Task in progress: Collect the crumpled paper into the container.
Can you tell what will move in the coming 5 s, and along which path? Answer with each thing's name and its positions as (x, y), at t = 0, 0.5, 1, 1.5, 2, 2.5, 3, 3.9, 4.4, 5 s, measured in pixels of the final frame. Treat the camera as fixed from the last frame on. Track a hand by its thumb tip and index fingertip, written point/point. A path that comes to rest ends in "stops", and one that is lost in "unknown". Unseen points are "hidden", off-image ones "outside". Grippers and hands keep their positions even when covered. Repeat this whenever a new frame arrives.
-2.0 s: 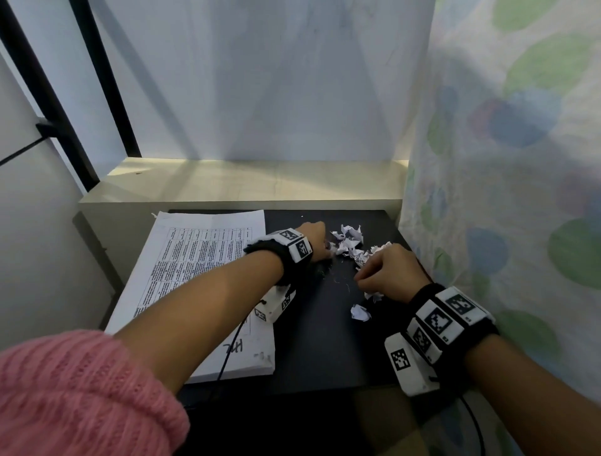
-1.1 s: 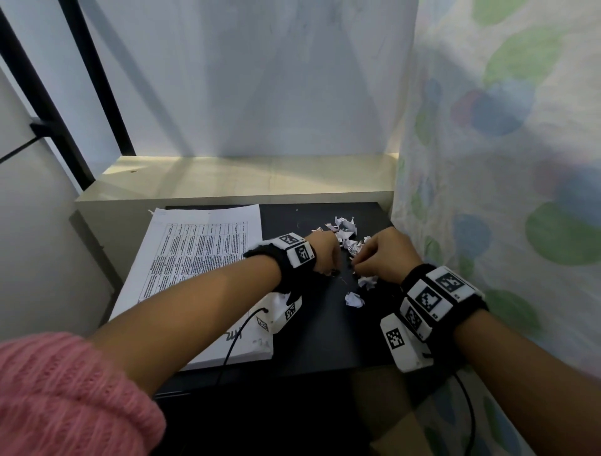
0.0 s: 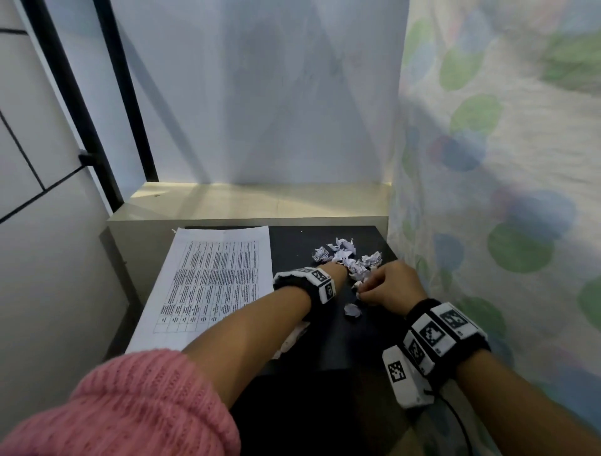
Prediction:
left hand: (340, 281)/(337, 275) (219, 274)/(213, 284) (24, 445)/outside outside outside outside outside (276, 246)/(282, 235) (304, 252)/(302, 233) (323, 289)/(330, 273)
right hand: (361, 298)/(358, 290) (269, 311)/(265, 308) outside outside outside outside outside (342, 274)/(332, 269) (325, 252)/(321, 245) (339, 256)/(336, 250)

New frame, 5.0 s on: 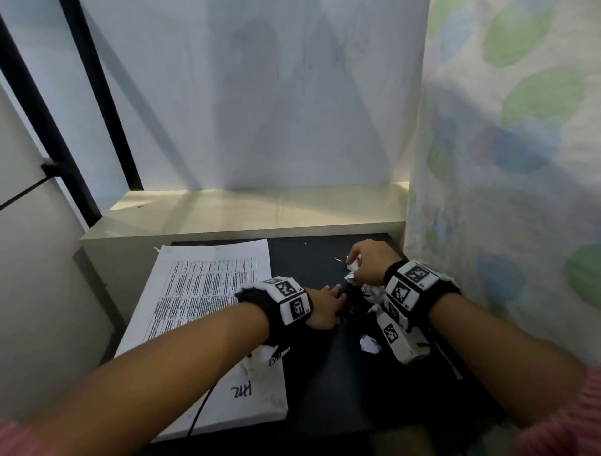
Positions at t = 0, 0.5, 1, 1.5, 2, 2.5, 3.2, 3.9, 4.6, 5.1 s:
crumpled white paper wad: (358, 258) (358, 258) (358, 258) (358, 258) (358, 258) (358, 258) (370, 266) (344, 276) (318, 287) (323, 291)
left hand: (336, 316)/(342, 293) (321, 314)/(319, 310) (324, 312)/(324, 306) (315, 314)/(322, 302) (301, 318)/(305, 302) (322, 280)/(331, 266) (370, 302)/(382, 248) (345, 283)/(350, 277) (309, 290)/(314, 293) (312, 293)/(319, 291)
right hand: (352, 274)/(347, 266) (337, 313)/(340, 309) (345, 319)/(345, 314) (344, 314)/(338, 309) (340, 333)/(327, 334) (338, 323)/(325, 330) (386, 295)/(380, 288) (397, 297)/(392, 290) (348, 299)/(341, 299) (346, 312)/(344, 309)

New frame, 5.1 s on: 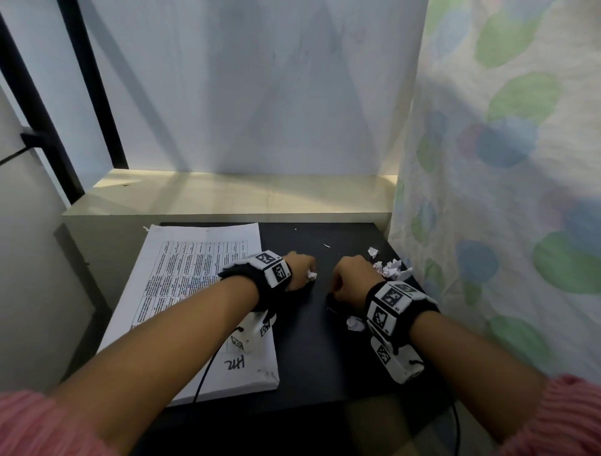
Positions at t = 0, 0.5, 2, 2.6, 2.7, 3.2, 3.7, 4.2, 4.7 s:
crumpled white paper wad: (311, 275) (303, 273) (287, 275) (290, 279) (287, 277) (254, 273) outside outside outside
left hand: (303, 275)/(308, 274) (287, 277)/(299, 274) (277, 278)/(289, 275) (280, 282)/(293, 279) (276, 280)/(289, 279) (243, 271)/(262, 275) (25, 400)/(46, 395) outside outside
right hand: (334, 293)/(332, 290) (327, 305)/(325, 301) (330, 308)/(332, 299) (336, 302)/(332, 297) (336, 306)/(332, 300) (345, 277)/(338, 284) (122, 384)/(101, 406) outside outside

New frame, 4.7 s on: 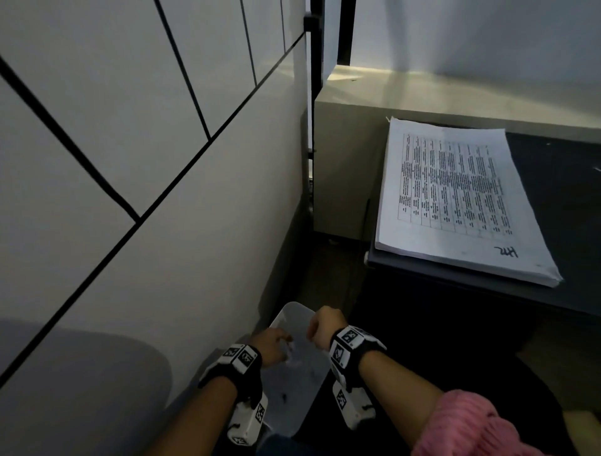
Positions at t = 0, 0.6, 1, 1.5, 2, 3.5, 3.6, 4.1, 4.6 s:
left hand: (287, 353)/(292, 337) (323, 289)/(326, 285) (513, 203)/(492, 199) outside/(586, 209) (595, 220)/(579, 210) (580, 196)/(565, 186) (567, 195)/(553, 189) (579, 202)/(576, 197) (578, 184)/(562, 177)
right hand: (317, 331)/(312, 332) (367, 330)/(341, 314) outside outside outside outside outside outside outside

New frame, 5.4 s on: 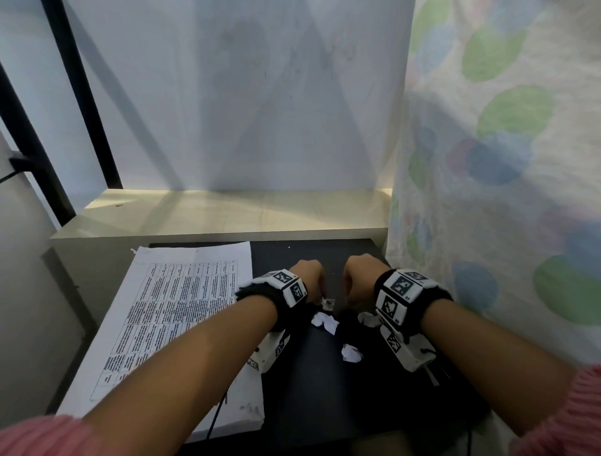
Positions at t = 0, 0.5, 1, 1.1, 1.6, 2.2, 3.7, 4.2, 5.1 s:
crumpled white paper scrap: (325, 322) (325, 322) (325, 322) (325, 322) (325, 322) (338, 340) (338, 321) hidden hidden
crumpled white paper scrap: (328, 304) (351, 304) hidden hidden hidden hidden hidden hidden outside
left hand: (317, 297)/(321, 293) (320, 294)/(314, 285) (319, 293)/(312, 292) (319, 289)/(313, 290) (315, 294)/(308, 299) (320, 319)/(326, 300) (334, 309)/(321, 295) (90, 432)/(82, 430) outside
right hand: (349, 300)/(347, 291) (350, 299)/(348, 290) (331, 299)/(330, 289) (329, 296)/(330, 286) (334, 291)/(336, 291) (349, 317)/(350, 307) (355, 281)/(355, 276) (182, 383)/(189, 381) outside

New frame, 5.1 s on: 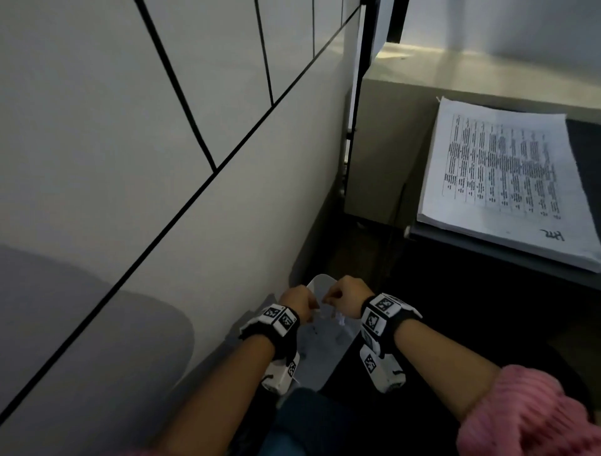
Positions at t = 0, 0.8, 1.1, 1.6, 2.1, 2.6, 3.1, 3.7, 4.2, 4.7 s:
left hand: (312, 314)/(314, 311) (340, 243)/(351, 236) (472, 181)/(484, 161) outside outside outside outside outside outside outside
right hand: (329, 298)/(325, 301) (389, 291)/(371, 275) outside/(600, 238) outside outside outside outside outside outside outside

